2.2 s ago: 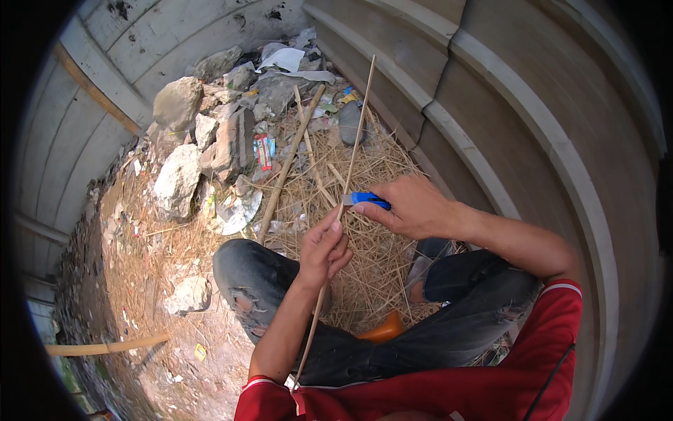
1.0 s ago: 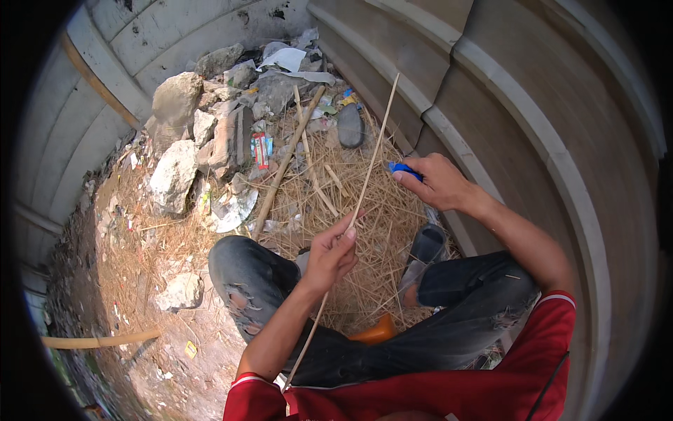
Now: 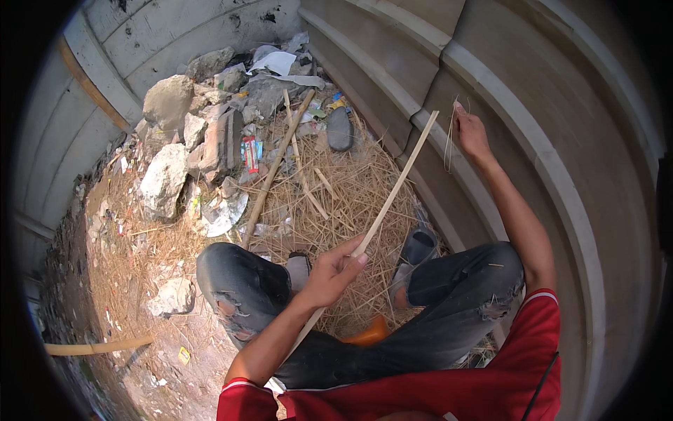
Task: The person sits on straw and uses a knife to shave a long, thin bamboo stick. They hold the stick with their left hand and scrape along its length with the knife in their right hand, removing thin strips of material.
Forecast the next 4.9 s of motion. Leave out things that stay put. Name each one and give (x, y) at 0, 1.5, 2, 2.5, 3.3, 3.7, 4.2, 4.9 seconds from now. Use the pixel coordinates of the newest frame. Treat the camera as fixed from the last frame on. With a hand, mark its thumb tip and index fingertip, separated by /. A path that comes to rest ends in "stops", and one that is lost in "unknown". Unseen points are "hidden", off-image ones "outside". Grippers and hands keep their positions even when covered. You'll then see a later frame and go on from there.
long thin bamboo strip: (355, 254) (323, 226) (327, 222) (341, 232) (340, 227) (357, 265) (351, 248) (352, 251)
blue utility knife: hidden (357, 206) (367, 167) (404, 111) (387, 167) (474, 99) (451, 117) (443, 124)
left hand: (364, 258)/(367, 236) (339, 228)/(330, 205) (339, 224)/(336, 200) (351, 238)/(354, 215) (347, 238)/(351, 216) (364, 267)/(368, 245) (356, 258)/(361, 233) (360, 266)/(364, 245)
right hand: (456, 105)/(457, 128) (349, 212)/(368, 204) (353, 177)/(374, 172) (391, 119)/(414, 128) (373, 169)/(393, 170) (456, 98)/(466, 122) (432, 100)/(431, 116) (437, 116)/(450, 130)

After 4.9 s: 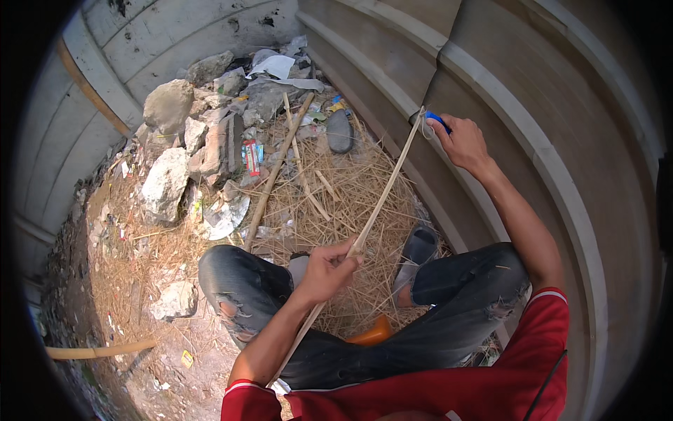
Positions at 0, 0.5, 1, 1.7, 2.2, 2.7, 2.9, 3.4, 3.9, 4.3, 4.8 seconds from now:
long thin bamboo strip: (355, 249) (348, 253) (348, 253) (326, 271) (277, 233) (65, 107) (246, 142) (328, 244) (324, 181) (313, 160) (310, 164)
blue utility knife: (442, 123) (455, 105) (416, 136) (442, 97) (396, 148) (364, 161) (354, 160) (346, 177) (342, 181) (338, 178) (356, 190)
left hand: (363, 264)/(367, 244) (353, 266)/(357, 241) (367, 235)/(372, 207) (349, 231)/(357, 212) (287, 175)/(293, 153) unknown
right hand: (436, 115)/(449, 129) (438, 96)/(447, 118) (391, 140)/(406, 155) (422, 101)/(436, 119) (374, 154)/(393, 161) (343, 168)/(365, 177) (335, 146)/(325, 166) (325, 190)/(341, 196) (311, 183)/(322, 195) (312, 184)/(321, 187) (340, 204)/(346, 198)

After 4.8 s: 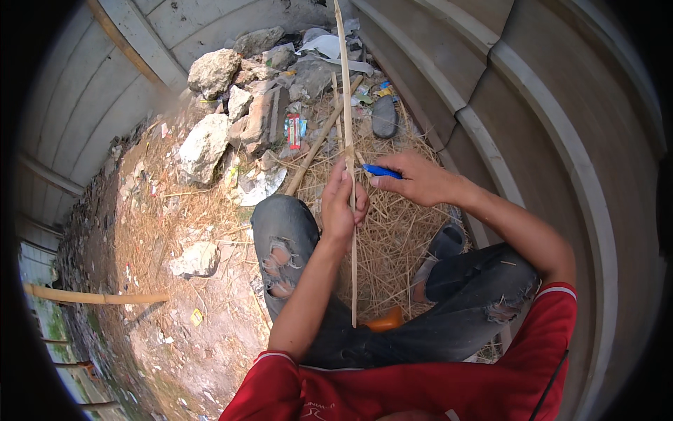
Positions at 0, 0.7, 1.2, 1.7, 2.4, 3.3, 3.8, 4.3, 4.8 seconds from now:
long thin bamboo strip: (349, 142) (360, 148) (362, 147) (359, 147) (366, 151) (358, 152) (363, 153) (364, 156) (393, 156)
blue utility knife: (391, 174) (395, 195) (399, 199) (389, 198) (386, 203) (379, 190) (392, 200) (407, 165) (398, 164)
left hand: (343, 169)/(350, 153) (365, 187)/(363, 160) (367, 186)/(365, 163) (360, 187)/(354, 164) (352, 184)/(371, 177) (359, 182)/(367, 192) (357, 185)/(373, 178) (351, 183)/(375, 183) (368, 192)/(389, 189)
right hand: (373, 184)/(380, 180) (377, 212)/(389, 212) (382, 197)/(394, 214) (371, 197)/(388, 210) (368, 198)/(385, 214) (367, 193)/(380, 212) (373, 190)/(390, 211) (391, 167)/(403, 181) (377, 175)/(390, 171)

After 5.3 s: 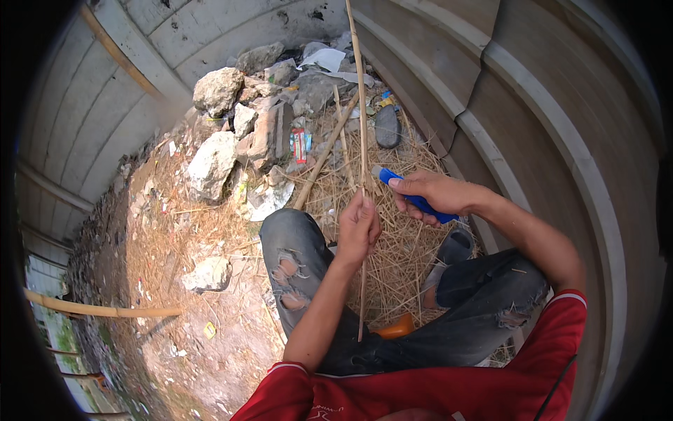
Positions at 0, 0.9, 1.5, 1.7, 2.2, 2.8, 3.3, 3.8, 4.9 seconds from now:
long thin bamboo strip: (364, 168) (370, 165) (376, 164) (371, 165) (362, 168) (370, 168) (370, 170) (379, 172) (382, 182)
blue utility knife: (413, 196) (410, 209) (410, 207) (402, 211) (379, 204) (393, 202) (413, 152) (402, 167) (438, 134)
left hand: (367, 199)/(376, 185) (375, 203)/(368, 180) (375, 204)/(376, 193) (369, 203)/(375, 205) (363, 200)/(371, 210) (356, 198)/(375, 197) (352, 200)/(376, 187) (381, 211)/(371, 184) (382, 233)/(369, 203)
right hand: (391, 182)/(404, 205) (388, 205)/(402, 220) (388, 204)/(403, 218) (380, 203)/(394, 219) (371, 203)/(374, 218) (374, 193)/(395, 214) (390, 160)/(398, 166) (388, 162)/(397, 184) (431, 134)/(424, 116)

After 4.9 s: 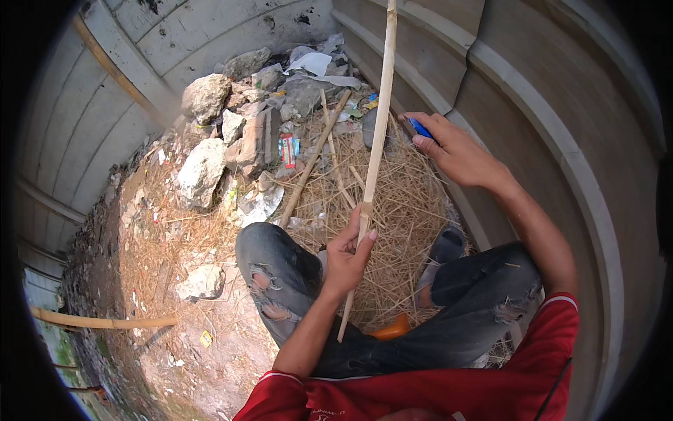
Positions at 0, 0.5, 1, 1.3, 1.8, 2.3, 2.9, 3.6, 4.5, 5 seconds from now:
long thin bamboo strip: (371, 184) (386, 196) (375, 193) (371, 191) (359, 181) (365, 182) (366, 177) (364, 178) (364, 180) (363, 184)
blue utility knife: (425, 134) (431, 121) (414, 149) (403, 159) (379, 192) (398, 142) (386, 185) (389, 168) (396, 168) (394, 202)
left hand: (372, 234)/(359, 205) (383, 246)/(369, 217) (375, 242)/(364, 213) (371, 238)/(362, 209) (363, 225)/(356, 196) (367, 230)/(355, 199) (368, 225)/(353, 196) (368, 225)/(355, 196) (368, 224)/(352, 196) (363, 222)/(363, 201)
right hand: (418, 134)/(411, 116) (417, 121)/(425, 122) (402, 149)/(411, 149) (391, 161)/(399, 159) (368, 193)/(378, 187) (382, 159)/(388, 155) (377, 184)/(385, 181) (379, 170)/(387, 166) (370, 184)/(393, 186) (379, 228)/(391, 221)

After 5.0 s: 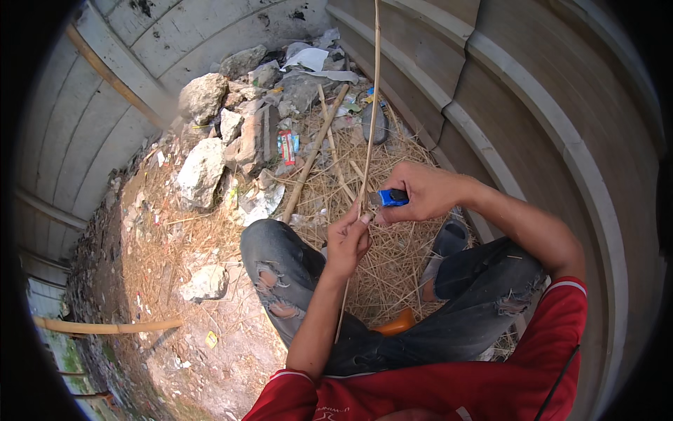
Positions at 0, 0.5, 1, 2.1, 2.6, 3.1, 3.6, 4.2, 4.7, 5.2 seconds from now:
blue utility knife: (396, 197) (400, 158) (373, 169) (400, 125) (400, 122) (387, 153) (399, 123) (392, 129) (386, 154) (392, 162)
left hand: (366, 218)/(365, 196) (370, 220)/(379, 203) (356, 216)/(362, 197) (369, 233)/(364, 205) (371, 228)/(366, 203) (364, 225)/(355, 200) (366, 227)/(352, 201) (364, 220)/(352, 192) stops
right hand: (383, 224)/(394, 217) (388, 164)/(401, 166) (364, 169)/(379, 168) (394, 119)/(406, 128) (389, 123)/(401, 126) (377, 158)/(389, 158) (390, 123)/(403, 132) (381, 132)/(393, 139) (376, 157)/(387, 162) (366, 169)/(386, 184)

